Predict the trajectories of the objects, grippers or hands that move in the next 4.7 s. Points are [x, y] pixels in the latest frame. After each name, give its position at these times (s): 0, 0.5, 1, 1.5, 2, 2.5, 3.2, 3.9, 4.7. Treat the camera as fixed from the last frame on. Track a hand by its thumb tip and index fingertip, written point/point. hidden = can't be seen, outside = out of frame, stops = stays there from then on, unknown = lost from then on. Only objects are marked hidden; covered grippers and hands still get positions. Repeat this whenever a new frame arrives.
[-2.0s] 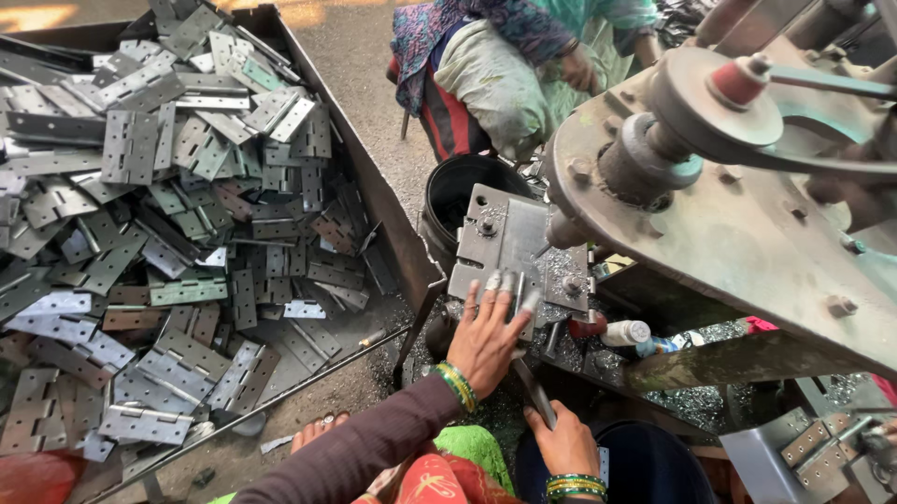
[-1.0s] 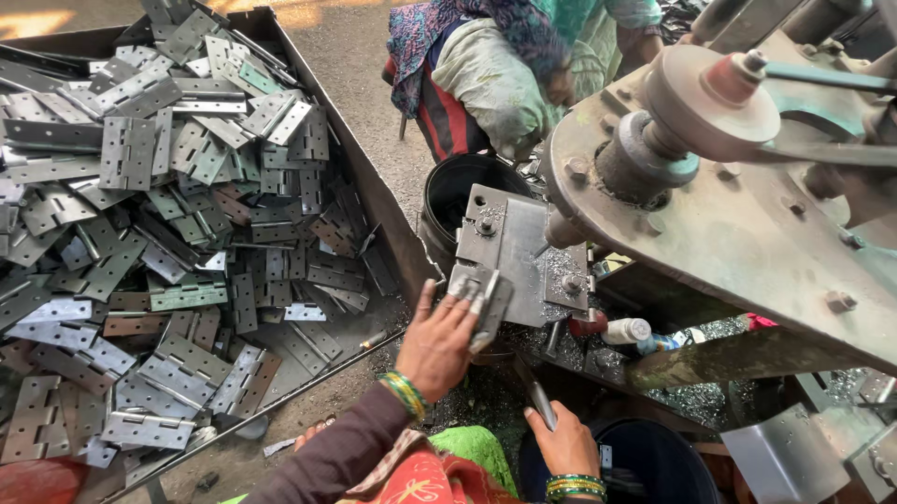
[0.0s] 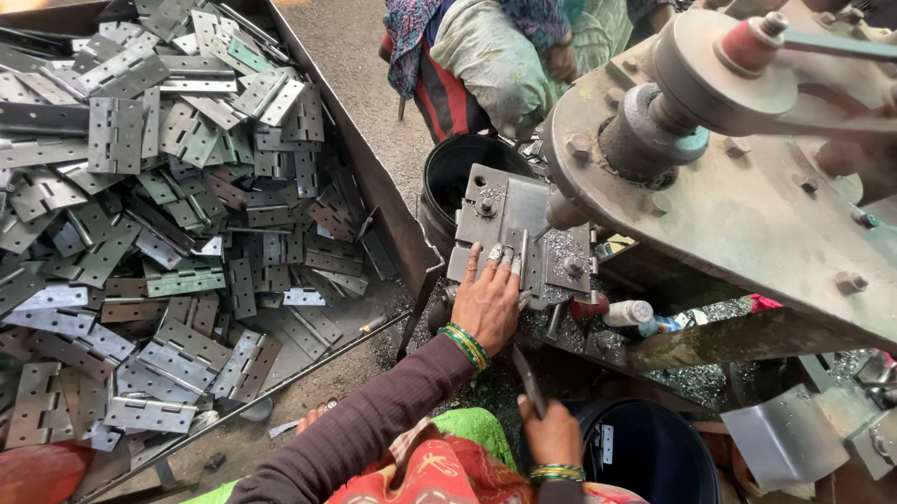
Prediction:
steel butt hinge: [519, 263] [515, 263] [517, 258] [519, 249] [519, 246] [521, 242] [521, 230] [520, 230] [525, 212]
left hand: [510, 297]/[509, 265] [508, 300]/[505, 274] [504, 284]/[503, 265] [507, 282]/[513, 250] [507, 277]/[512, 254] [507, 275]/[509, 257] [508, 256]/[509, 244] [507, 261]/[507, 252] [511, 247]/[509, 238]

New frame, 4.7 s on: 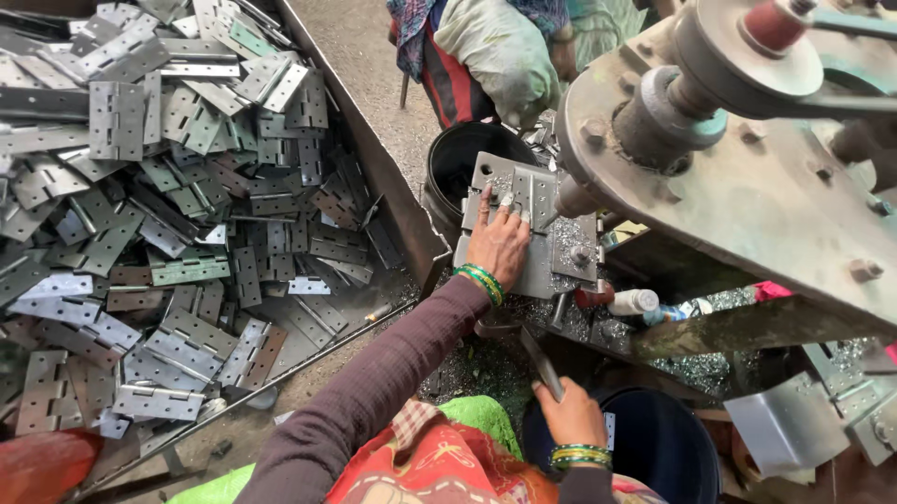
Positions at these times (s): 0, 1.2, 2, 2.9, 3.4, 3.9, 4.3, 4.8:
steel butt hinge: [530, 200] [533, 290] [520, 253] [523, 259] [525, 242] [527, 238] [527, 234] [527, 221]
left hand: [516, 236]/[513, 227] [517, 296]/[539, 280] [529, 287]/[521, 235] [526, 295]/[523, 241] [532, 275]/[520, 228] [535, 267]/[523, 223] [525, 265]/[521, 226] [528, 245]/[525, 215]

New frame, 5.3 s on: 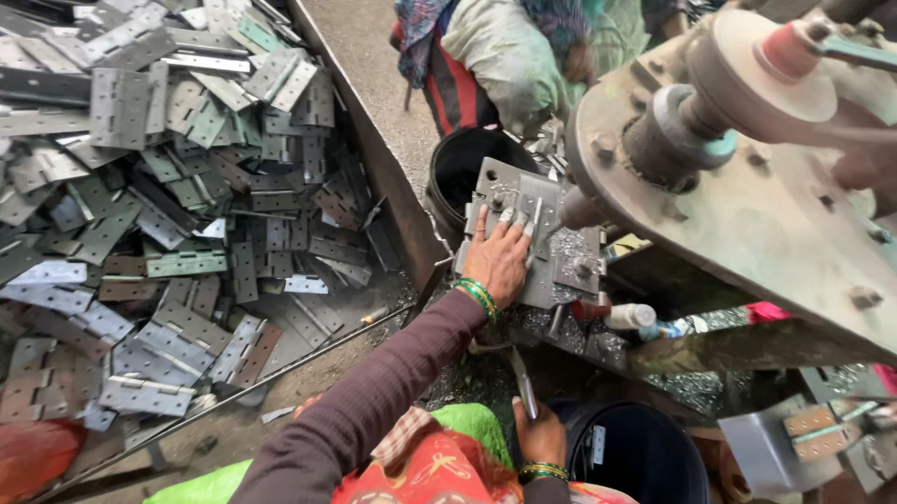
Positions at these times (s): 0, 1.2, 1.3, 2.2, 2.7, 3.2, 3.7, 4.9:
steel butt hinge: [338, 207] [338, 207] [338, 207] [358, 223] [512, 278] [523, 272] [527, 260] [525, 245]
metal drill press lever: [523, 382] [545, 377] [544, 378] [541, 384] [535, 382] [540, 366] [527, 378] [528, 377]
left hand: [521, 257]/[524, 224] [543, 274]/[538, 246] [515, 319]/[529, 293] [348, 212]/[340, 198] [505, 254]/[508, 226] [530, 305]/[518, 251] [530, 297]/[522, 244] [528, 273]/[524, 232]
right hand: [514, 399]/[524, 401] [536, 397]/[549, 406] [536, 397]/[545, 408] [533, 400]/[542, 416] [527, 398]/[540, 419] [531, 379]/[550, 387] [514, 389]/[535, 416] [517, 390]/[535, 414]

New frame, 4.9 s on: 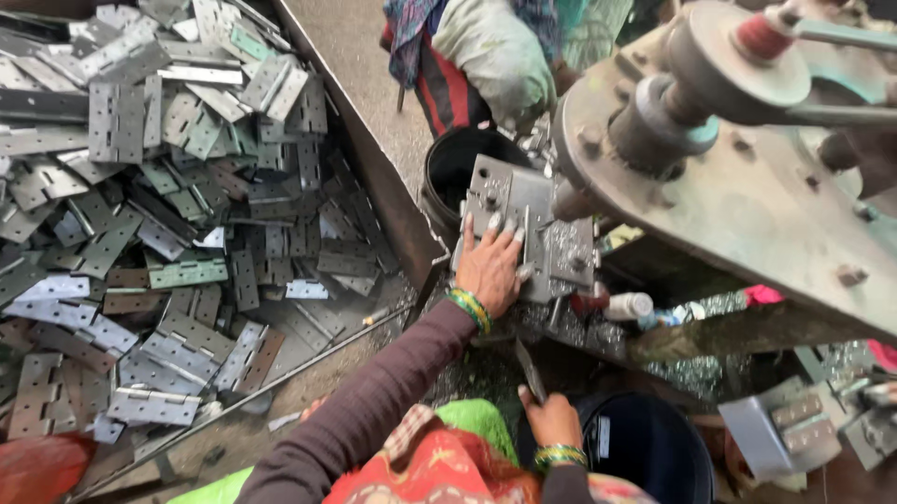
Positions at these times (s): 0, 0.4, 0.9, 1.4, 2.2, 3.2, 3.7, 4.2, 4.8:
steel butt hinge: [521, 241] [524, 239] [523, 227] [526, 213] [524, 250] [539, 276] [521, 252] [519, 254] [521, 241]
left hand: [526, 269]/[520, 228] [520, 273]/[516, 236] [522, 258]/[518, 223] [518, 245]/[518, 220] [544, 293]/[520, 233] [519, 307]/[530, 263] [520, 286]/[518, 234] [517, 291]/[512, 251] [515, 275]/[513, 245]

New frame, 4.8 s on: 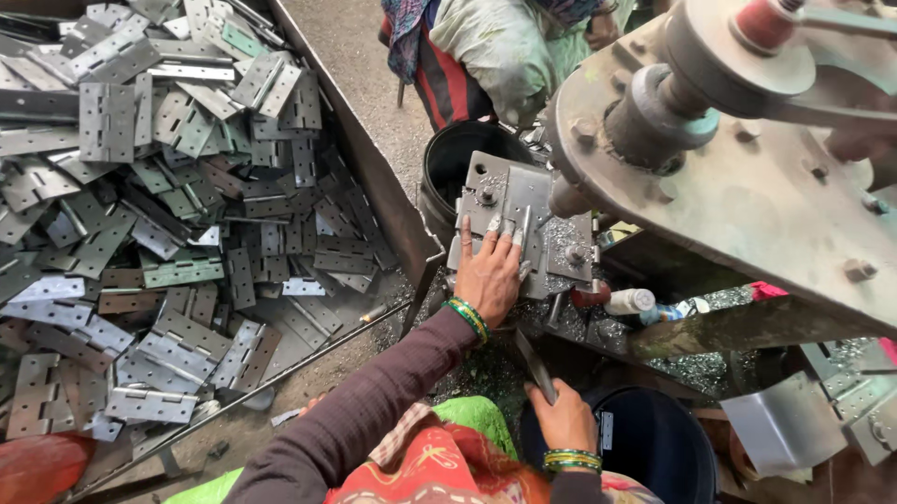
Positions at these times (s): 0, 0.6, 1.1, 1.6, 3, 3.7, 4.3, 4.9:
steel butt hinge: [520, 237] [522, 221] [528, 204] [526, 206] [530, 200] hidden hidden hidden
metal drill press lever: [537, 367] [537, 368] [535, 369] [535, 369] [542, 366] [556, 364] [551, 368] [546, 368]
left hand: [514, 271]/[512, 240] [515, 248]/[515, 219] [510, 241]/[516, 216] [505, 248]/[513, 225] [526, 271]/[517, 236] [458, 326]/[474, 308] [349, 281]/[354, 255] [331, 280]/[329, 266]
right hand: [530, 388]/[544, 402] [531, 390]/[546, 406] [529, 389]/[541, 404] [523, 388]/[540, 405] [532, 386]/[547, 402] [551, 380]/[565, 386] [543, 385]/[558, 394] [538, 386]/[554, 395]

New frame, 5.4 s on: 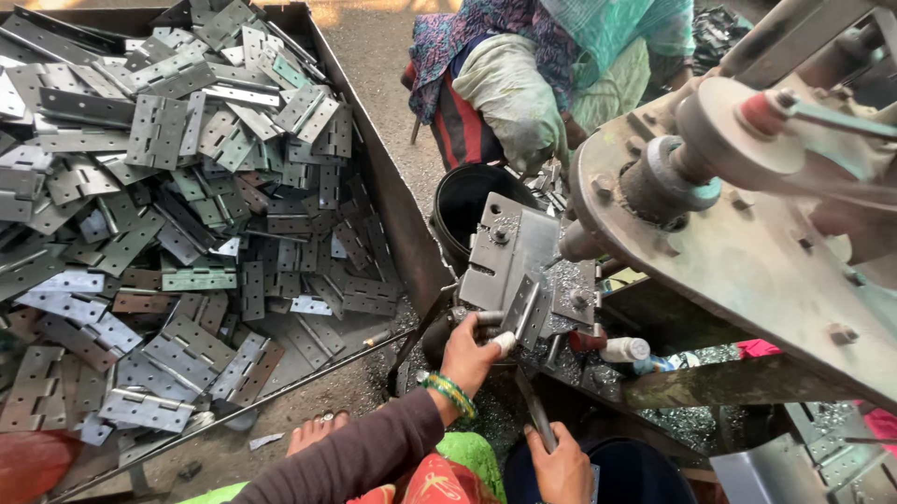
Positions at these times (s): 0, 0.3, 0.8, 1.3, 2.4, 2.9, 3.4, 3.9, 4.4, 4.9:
steel butt hinge: [526, 312] [528, 310] [526, 294] [529, 280] [533, 245] [536, 243] [526, 316] [533, 284] [522, 299] [527, 286]
metal drill press lever: [537, 412] [530, 407] [523, 410] [533, 403] [533, 406] [518, 414] [532, 411] [530, 408] [527, 406] [520, 412]
left hand: [510, 337]/[502, 314] [511, 358]/[499, 318] [521, 324]/[517, 284] [526, 306]/[522, 270] [520, 277]/[522, 253] [521, 279]/[522, 246] [503, 335]/[517, 313] [534, 292]/[529, 275] [520, 330]/[523, 285] [533, 321]/[524, 272]
right hand: [528, 427]/[541, 441] [519, 426]/[532, 446] [515, 425]/[529, 451] [527, 421]/[539, 432] [529, 424]/[543, 442] [509, 428]/[519, 437] [525, 425]/[534, 438] [525, 426]/[539, 449] [518, 423]/[530, 439] [512, 427]/[526, 440]

